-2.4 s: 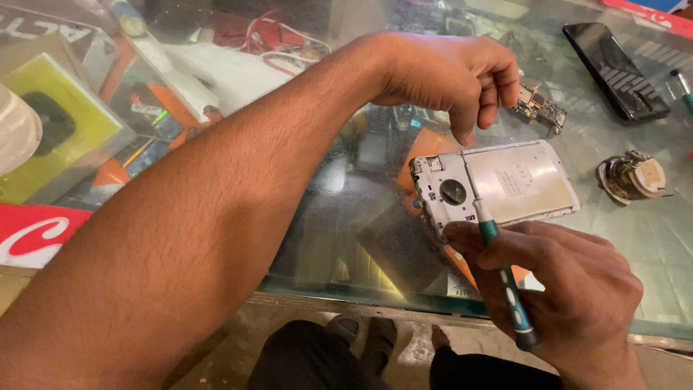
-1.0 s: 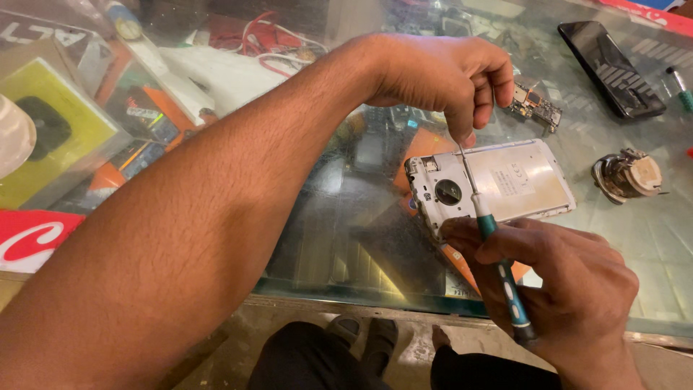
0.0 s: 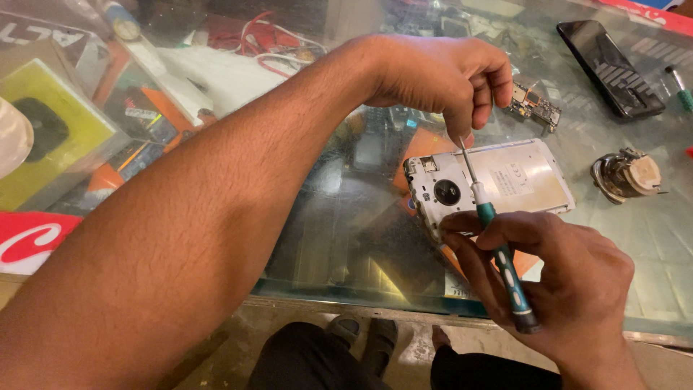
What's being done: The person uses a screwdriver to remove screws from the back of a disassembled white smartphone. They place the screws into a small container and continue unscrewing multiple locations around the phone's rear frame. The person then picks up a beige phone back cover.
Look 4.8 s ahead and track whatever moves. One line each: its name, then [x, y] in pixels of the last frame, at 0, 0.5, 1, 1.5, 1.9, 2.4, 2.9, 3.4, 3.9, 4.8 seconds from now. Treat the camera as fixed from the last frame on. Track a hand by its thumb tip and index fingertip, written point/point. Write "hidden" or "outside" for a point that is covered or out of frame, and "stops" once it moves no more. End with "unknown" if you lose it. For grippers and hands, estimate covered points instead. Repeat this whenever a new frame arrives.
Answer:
teal precision screwdriver with black cap: [495, 236] [498, 214] [498, 212] [499, 211] [501, 212] [532, 200] [604, 184] [549, 184] [547, 186] [552, 221]
left hand: [456, 147]/[497, 105] [462, 146]/[500, 105] [462, 146]/[498, 105] [461, 146]/[498, 105] [460, 143]/[497, 106] [450, 131]/[495, 108] [435, 191]/[508, 150] stops
right hand: [455, 241]/[492, 231] [457, 231]/[489, 215] [462, 232]/[493, 213] [464, 233]/[491, 210] [466, 232]/[496, 210] [510, 212]/[540, 193] [626, 188]/[597, 181] [543, 195]/[670, 123] [535, 199]/[654, 137] [494, 226]/[660, 156]

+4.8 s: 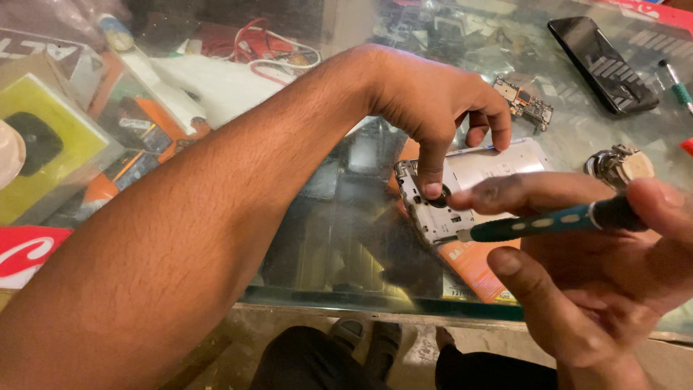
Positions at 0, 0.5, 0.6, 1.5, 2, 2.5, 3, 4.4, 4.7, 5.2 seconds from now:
teal precision screwdriver with black cap: [531, 225] [535, 205] [531, 202] [530, 197] [502, 194] [527, 226] [544, 230] [507, 247] [510, 216] [543, 236]
right hand: [478, 230]/[630, 160] [484, 213]/[626, 133] [477, 218]/[628, 147] [484, 230]/[610, 146] [464, 214]/[595, 159] [495, 229]/[606, 162] [464, 218]/[650, 181] [474, 261]/[585, 207] [468, 235]/[567, 156] [479, 240]/[615, 187]

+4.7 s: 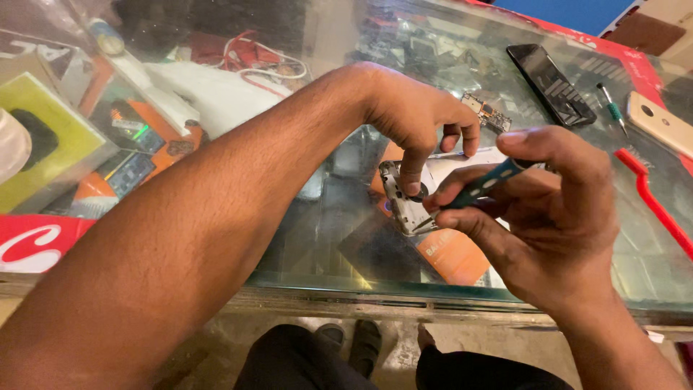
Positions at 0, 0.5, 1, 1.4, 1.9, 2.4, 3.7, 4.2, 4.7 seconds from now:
teal precision screwdriver with black cap: [472, 193] [497, 208] [486, 185] [488, 199] [476, 201] [547, 228] [569, 234] [578, 230] [530, 222]
white smartphone with exposed rear frame: [448, 188] [452, 189] [449, 190] [451, 190] [446, 190] [449, 201] [435, 199] [442, 196] [455, 196]
left hand: [406, 193]/[465, 155] [406, 192]/[464, 152] [405, 192]/[451, 149] [407, 195]/[450, 152] [404, 194]/[450, 150] [410, 205]/[450, 149] [417, 204]/[477, 138] [432, 204]/[462, 135] [447, 209]/[510, 152]
right hand: [442, 212]/[509, 144] [450, 217]/[542, 167] [452, 198]/[538, 142] [442, 212]/[519, 164] [443, 210]/[516, 164] [495, 217]/[610, 195] [574, 221]/[584, 215] [577, 211]/[586, 211] [470, 268]/[486, 221]

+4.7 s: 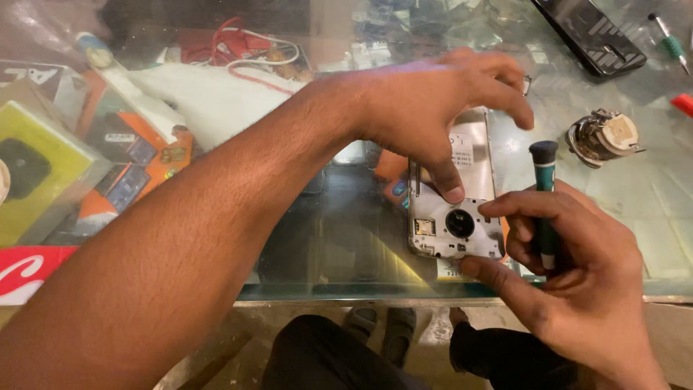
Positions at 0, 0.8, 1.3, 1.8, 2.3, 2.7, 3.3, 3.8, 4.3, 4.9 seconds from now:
teal precision screwdriver with black cap: [546, 211] [686, 210] [644, 189] [657, 185] outside outside outside outside outside [625, 211]
white smartphone with exposed rear frame: [455, 184] [470, 168] [441, 171] [431, 164] [417, 154] [413, 152] [395, 151] stops
left hand: [445, 202]/[520, 124] [460, 206]/[501, 147] [446, 220]/[461, 138] [443, 208]/[447, 107] [458, 204]/[447, 105] [471, 193]/[446, 103] [441, 171]/[448, 103] [447, 173]/[448, 105] [448, 172]/[450, 104] [437, 173]/[441, 112]
right hand: [475, 269]/[490, 214] [645, 212]/outside [642, 184]/[689, 137] [631, 184]/[676, 164] outside outside outside outside outside [637, 221]/[631, 208]

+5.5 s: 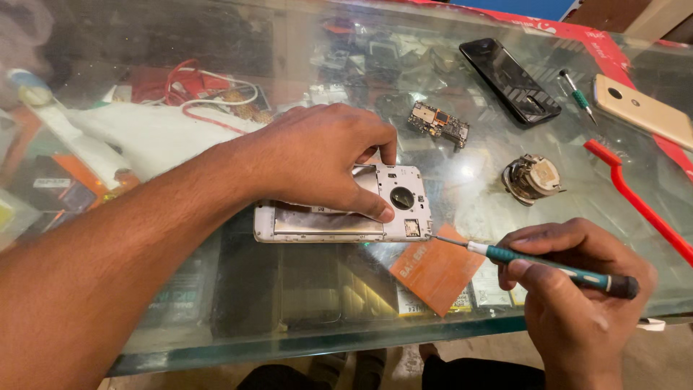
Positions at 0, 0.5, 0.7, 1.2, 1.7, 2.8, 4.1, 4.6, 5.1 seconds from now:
teal precision screwdriver with black cap: [528, 261] [529, 261] [529, 261] [531, 259] [560, 205] [502, 184] [490, 191] [495, 194] [500, 197]
left hand: [383, 224]/[385, 161] [384, 220]/[402, 170] [384, 225]/[424, 231] [378, 224]/[421, 242] [376, 227]/[420, 243] [376, 242]/[409, 231] stops
right hand: [527, 264]/[523, 254] [527, 261]/[522, 256] [529, 261]/[522, 256] [535, 264]/[529, 258] [561, 219]/[577, 207] [485, 201]/[584, 143] [455, 213]/[562, 147] [452, 213]/[560, 151] [462, 222]/[558, 144]

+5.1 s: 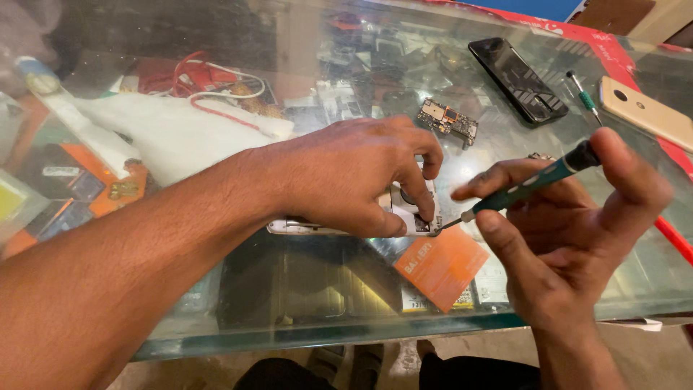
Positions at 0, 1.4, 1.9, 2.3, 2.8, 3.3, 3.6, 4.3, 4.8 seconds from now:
teal precision screwdriver with black cap: [520, 190] [517, 195] [517, 187] [515, 190] [512, 187] [508, 182] [505, 187] [514, 182] [527, 183]
left hand: [394, 233]/[424, 227] [390, 231]/[428, 226] [397, 225]/[418, 227] [406, 236]/[426, 227] [410, 231]/[414, 233] [405, 227]/[416, 231] [399, 228]/[415, 230] [407, 228]/[425, 232] [401, 220]/[416, 230]
right hand: [479, 215]/[582, 137] [469, 219]/[586, 167] [472, 208]/[596, 149] [479, 214]/[578, 156] [479, 210]/[574, 139] [463, 212]/[576, 129] [471, 216]/[562, 138] [466, 208]/[594, 132] [484, 203]/[609, 153]

